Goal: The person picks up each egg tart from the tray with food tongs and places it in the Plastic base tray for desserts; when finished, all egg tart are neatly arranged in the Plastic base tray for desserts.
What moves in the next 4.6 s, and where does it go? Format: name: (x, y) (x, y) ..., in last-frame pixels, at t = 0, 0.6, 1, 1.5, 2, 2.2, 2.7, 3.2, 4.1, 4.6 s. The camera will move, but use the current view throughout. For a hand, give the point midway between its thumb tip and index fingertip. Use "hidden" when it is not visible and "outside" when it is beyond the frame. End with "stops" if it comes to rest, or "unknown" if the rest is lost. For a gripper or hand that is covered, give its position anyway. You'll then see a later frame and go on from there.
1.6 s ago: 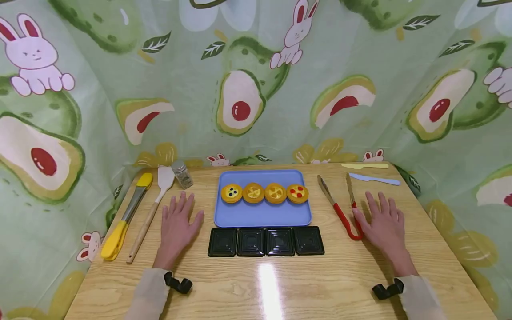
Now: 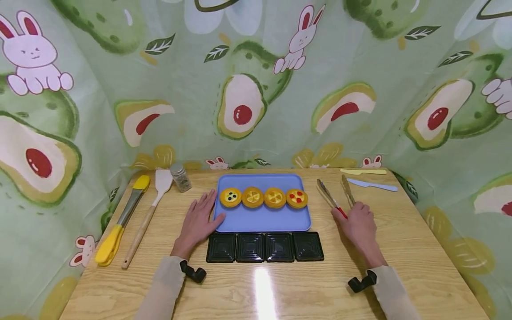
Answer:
red-handled metal tongs: (344, 205) (336, 203) (324, 209) (322, 210) (322, 210) (322, 211) (324, 207) (312, 210) (259, 238) (251, 245)
egg tart with red berries: (297, 199) (297, 199) (297, 199) (297, 199) (297, 198) (297, 198) (299, 195) (284, 199) (230, 235) (220, 244)
right hand: (344, 210) (336, 209) (326, 215) (323, 218) (323, 218) (323, 217) (326, 215) (314, 218) (264, 237) (254, 246)

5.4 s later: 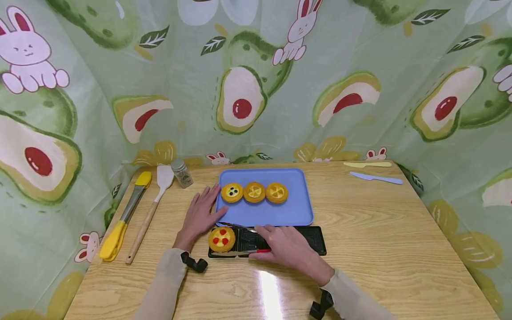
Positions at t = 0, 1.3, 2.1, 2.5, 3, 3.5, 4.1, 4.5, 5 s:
red-handled metal tongs: (251, 241) (281, 216) (301, 207) (300, 206) (300, 205) stops
right hand: (254, 240) (283, 219) (302, 206) (302, 210) (303, 210) (303, 211) stops

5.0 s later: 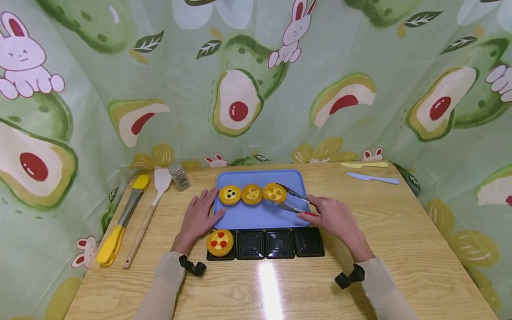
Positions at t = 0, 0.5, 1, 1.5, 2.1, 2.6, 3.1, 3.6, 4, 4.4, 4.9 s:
red-handled metal tongs: (301, 204) (291, 219) (283, 243) (282, 244) (281, 246) (280, 240) (283, 214) (278, 206) stops
egg tart with yellow fruit pieces: (274, 194) (261, 212) (251, 240) stops
right hand: (305, 213) (295, 224) (286, 242) (283, 244) (283, 244) (283, 242) (284, 219) (279, 207) stops

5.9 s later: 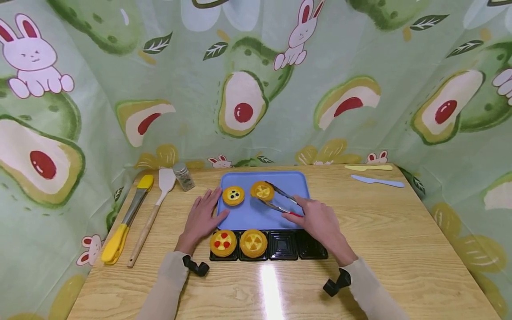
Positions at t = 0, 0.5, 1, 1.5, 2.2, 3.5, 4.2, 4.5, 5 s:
red-handled metal tongs: (289, 205) (302, 219) (313, 234) (317, 252) (316, 254) (299, 220) (271, 205) (262, 203) (259, 203)
egg tart with orange fruit pieces: (262, 192) (272, 204) (279, 221) (284, 243) stops
right hand: (290, 211) (305, 227) (310, 237) (318, 256) (316, 258) (299, 224) (272, 207) (263, 204) (261, 204)

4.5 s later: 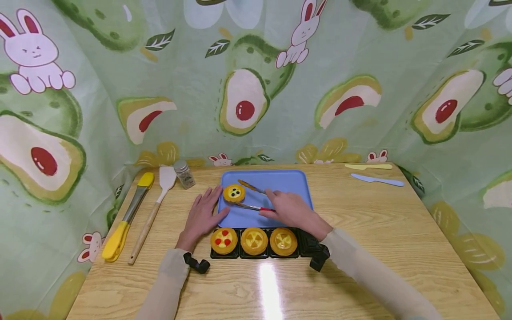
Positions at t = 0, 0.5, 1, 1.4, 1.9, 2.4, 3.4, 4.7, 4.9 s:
red-handled metal tongs: (263, 201) (260, 201) (261, 200) (268, 198) (287, 205) (319, 224) (346, 259) (351, 238) (351, 223)
egg tart with blueberries: (234, 194) (234, 193) (235, 192) (239, 189) (256, 193) (287, 206) (313, 238) stops
right hand: (264, 202) (261, 203) (261, 200) (268, 197) (288, 206) (318, 224) (343, 261) (347, 242) (347, 229)

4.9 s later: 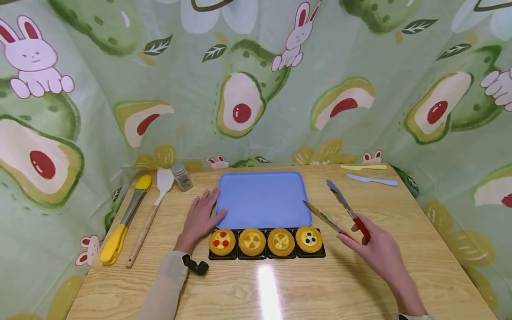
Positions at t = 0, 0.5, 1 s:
red-handled metal tongs: (346, 222) (347, 207) (355, 210)
right hand: (343, 228) (345, 214) (353, 218)

